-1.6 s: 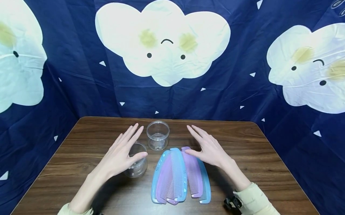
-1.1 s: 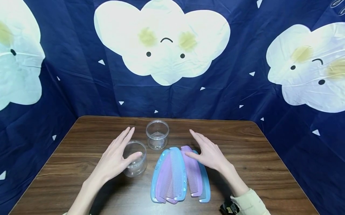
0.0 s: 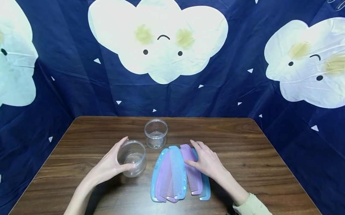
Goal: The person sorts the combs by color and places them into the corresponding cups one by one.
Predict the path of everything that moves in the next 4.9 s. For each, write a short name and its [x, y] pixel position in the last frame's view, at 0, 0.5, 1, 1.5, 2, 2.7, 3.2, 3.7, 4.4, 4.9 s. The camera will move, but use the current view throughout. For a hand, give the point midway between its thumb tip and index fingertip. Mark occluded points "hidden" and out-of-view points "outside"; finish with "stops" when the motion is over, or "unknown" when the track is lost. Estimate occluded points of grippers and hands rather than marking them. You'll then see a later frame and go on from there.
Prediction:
purple comb: [192, 169] [192, 168] [192, 169] [193, 168] [193, 167] [194, 165] [196, 162] [196, 152] [184, 134] [172, 124]
right hand: [184, 151] [184, 157] [184, 160] [184, 159] [184, 159] [184, 162] [186, 159] [188, 145] [180, 126] [170, 116]

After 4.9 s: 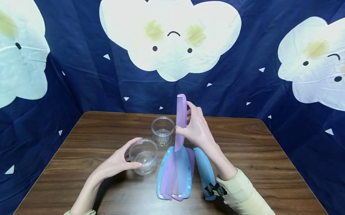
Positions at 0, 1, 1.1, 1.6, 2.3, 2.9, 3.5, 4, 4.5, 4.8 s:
purple comb: [181, 122] [152, 122] [150, 124] [143, 132] [141, 139] [139, 142] [136, 148] stops
right hand: [178, 114] [147, 116] [145, 118] [138, 127] [135, 135] [135, 138] [134, 140] [142, 136] [155, 135] [158, 139]

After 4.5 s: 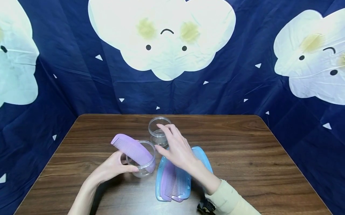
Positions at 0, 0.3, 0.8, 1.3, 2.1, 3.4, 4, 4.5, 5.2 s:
purple comb: [168, 176] [168, 176] [168, 176] [168, 176] [169, 173] [171, 173] [172, 173] stops
right hand: [151, 136] [155, 140] [158, 151] [159, 166] [163, 178] [163, 179] [166, 178] [168, 179] [167, 175]

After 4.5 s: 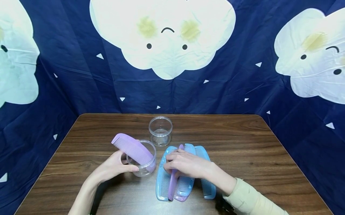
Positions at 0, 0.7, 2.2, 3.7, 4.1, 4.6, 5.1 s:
purple comb: [175, 172] [174, 170] [160, 150] [138, 138] [139, 142] [138, 147] [138, 147]
right hand: [168, 178] [168, 174] [158, 149] [138, 136] [138, 138] [138, 136] [150, 133]

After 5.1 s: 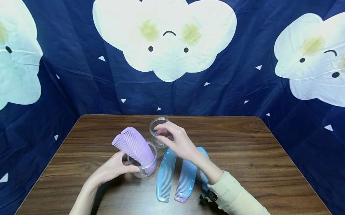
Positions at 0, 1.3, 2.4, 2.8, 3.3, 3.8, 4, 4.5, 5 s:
right hand: [151, 133] [164, 153] [175, 180] [178, 184] [179, 185] [179, 186] [178, 186] [178, 184] [176, 183]

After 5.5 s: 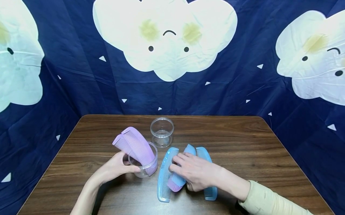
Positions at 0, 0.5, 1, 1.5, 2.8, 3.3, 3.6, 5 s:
purple comb: [181, 170] [178, 170] [177, 164] [179, 156] [171, 131] [161, 126] [153, 126] [137, 149]
blue comb: [184, 166] [184, 163] [196, 160] stops
right hand: [176, 177] [175, 174] [173, 168] [173, 160] [166, 134] [156, 126] [148, 125] [140, 128]

